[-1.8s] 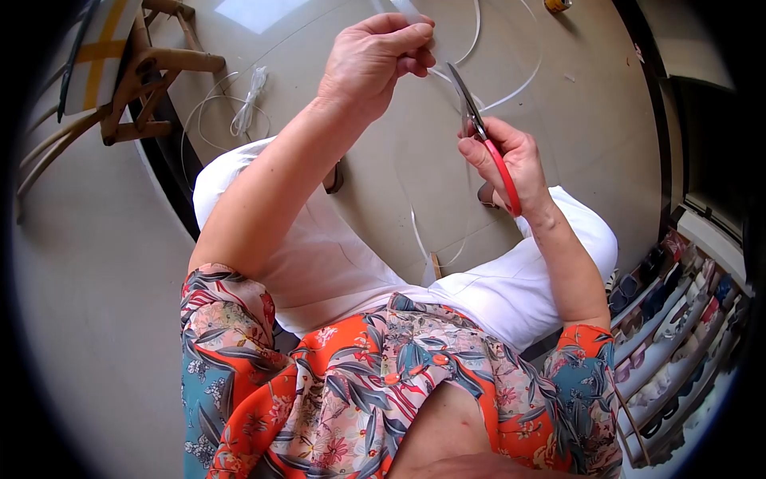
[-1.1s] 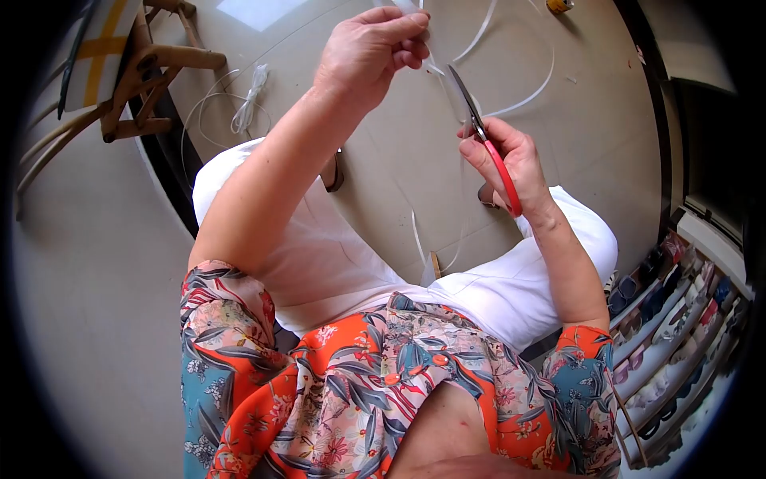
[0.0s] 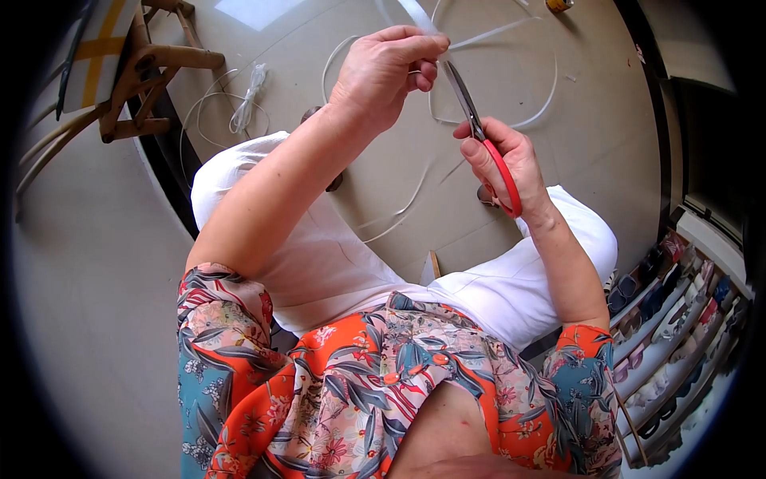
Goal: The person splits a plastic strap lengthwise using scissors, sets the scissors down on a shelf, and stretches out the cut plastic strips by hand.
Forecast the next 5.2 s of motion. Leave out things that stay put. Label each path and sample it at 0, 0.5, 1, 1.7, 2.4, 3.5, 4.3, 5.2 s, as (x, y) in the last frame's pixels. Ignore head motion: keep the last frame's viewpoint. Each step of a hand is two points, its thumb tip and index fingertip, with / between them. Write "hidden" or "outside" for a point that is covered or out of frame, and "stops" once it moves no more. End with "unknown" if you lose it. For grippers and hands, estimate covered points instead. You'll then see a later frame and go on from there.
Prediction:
left hand: (438, 40)/(441, 44) (432, 23)/(430, 33) (433, 24)/(430, 34) (432, 22)/(427, 30) (439, 30)/(434, 41) (418, 8)/(416, 17) (432, 25)/(431, 32) (439, 32)/(435, 41)

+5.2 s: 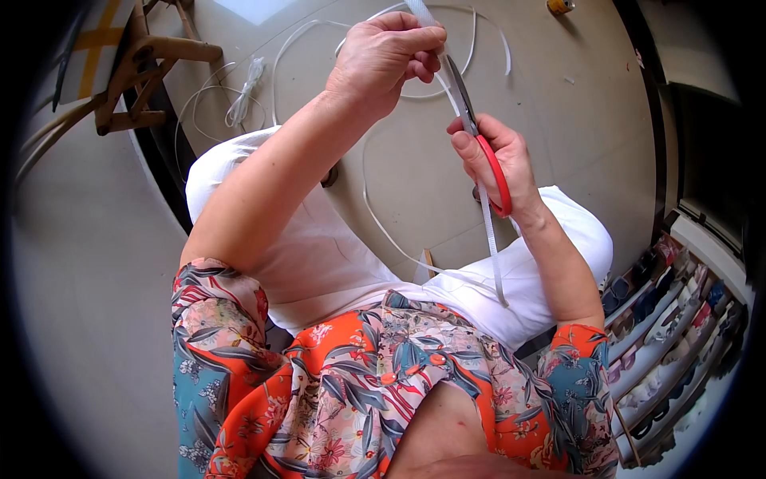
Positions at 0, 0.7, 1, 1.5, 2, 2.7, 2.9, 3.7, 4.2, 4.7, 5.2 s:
left hand: (442, 29)/(438, 38) (437, 25)/(431, 33) (430, 16)/(424, 24) (420, 9)/(416, 15) (438, 27)/(430, 37) (431, 17)/(426, 26) (441, 28)/(435, 38) (429, 20)/(425, 28) (417, 3)/(409, 13) (425, 11)/(418, 21) (429, 15)/(424, 28)

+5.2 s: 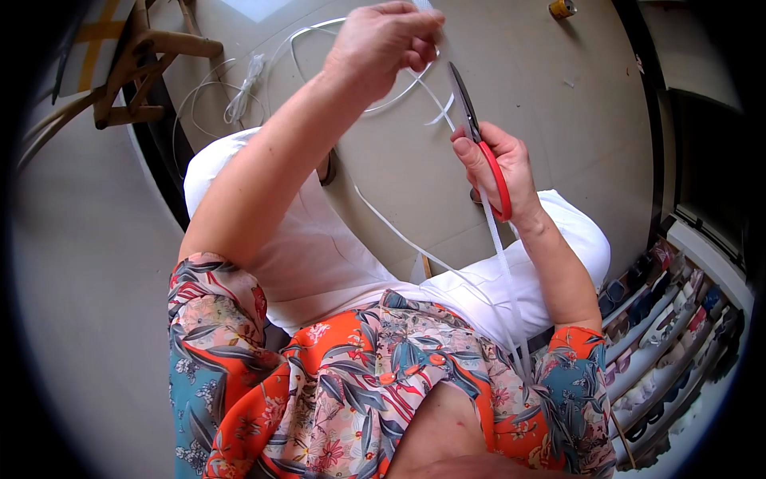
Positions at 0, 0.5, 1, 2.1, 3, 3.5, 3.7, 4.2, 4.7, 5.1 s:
left hand: (434, 15)/(429, 28) (439, 22)/(434, 34) (452, 37)/(445, 48) (451, 38)/(445, 49) (448, 33)/(448, 44) (436, 20)/(428, 26) (434, 17)/(435, 27) (440, 25)/(441, 35) (442, 24)/(436, 33) (449, 34)/(444, 44)

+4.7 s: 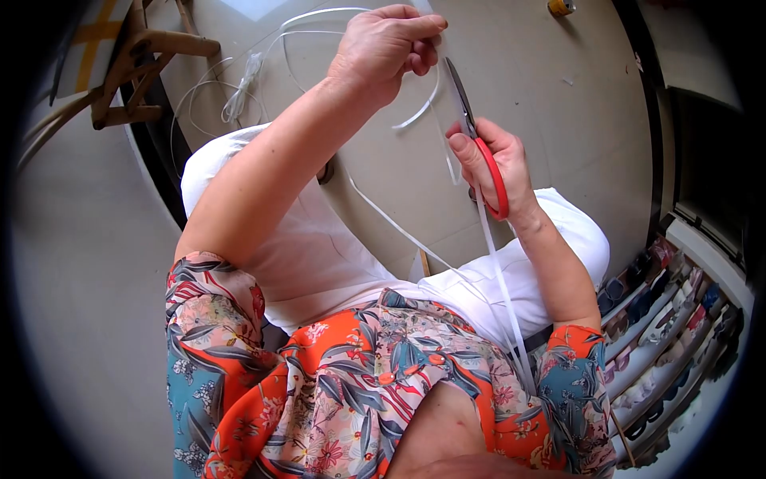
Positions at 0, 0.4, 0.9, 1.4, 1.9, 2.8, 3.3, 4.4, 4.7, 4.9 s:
red-handled scissors: (475, 135) (474, 132) (474, 133) (474, 133) (473, 133) (478, 132) (478, 124) (467, 117) (468, 109) (471, 111)
long white plastic strap: (443, 53) (446, 54) (447, 52) (446, 57) (445, 54) (445, 44) (446, 41) (437, 15) stops
left hand: (440, 21)/(434, 30) (447, 31)/(442, 41) (441, 22)/(435, 34) (448, 34)/(444, 43) (440, 24)/(434, 34) outside/(428, 6) outside/(434, 7) outside outside outside
right hand: (451, 140)/(448, 140) (450, 135)/(447, 135) (453, 135)/(448, 135) (450, 135)/(447, 137) (450, 135)/(445, 135) (456, 137)/(451, 131) (455, 123)/(449, 115) (438, 118)/(438, 119) (439, 106)/(437, 108) (441, 112)/(444, 115)

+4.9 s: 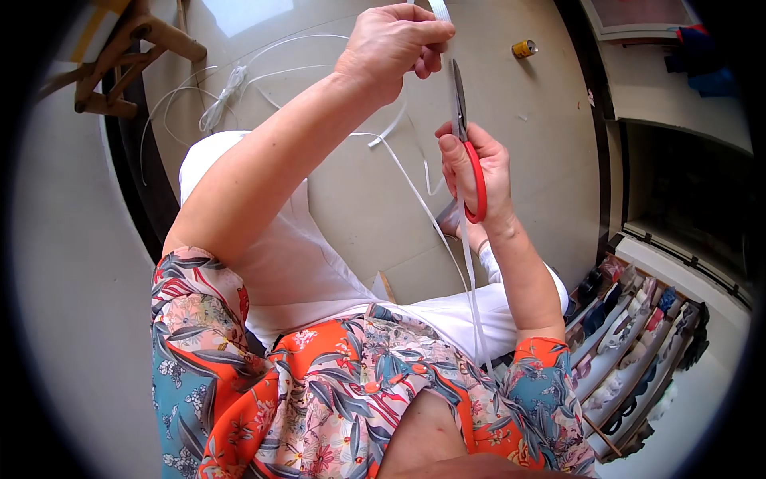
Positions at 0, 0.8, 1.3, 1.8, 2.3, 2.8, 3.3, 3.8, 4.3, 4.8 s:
red-handled scissors: (464, 139) (461, 56) (470, 104) (474, 108) (478, 116) (482, 127) (476, 134) (479, 130) stops
long white plastic strap: (451, 56) outside (455, 10) (459, 16) (464, 22) (473, 44) (460, 47) (467, 49) (459, 44) (469, 52)
left hand: (449, 26)/(441, 34) outside outside outside outside (476, 8)/(465, 17) (462, 6)/(454, 13) (473, 16)/(463, 20) outside/(449, 4) (469, 22)/(461, 27)
right hand: (442, 138)/(438, 141) (431, 52)/(431, 56) (442, 101)/(441, 96) (454, 103)/(442, 98) (455, 112)/(445, 113) (461, 124)/(452, 123) (457, 134)/(451, 132) (459, 130)/(454, 136) (457, 131)/(453, 127) (461, 128)/(458, 133)

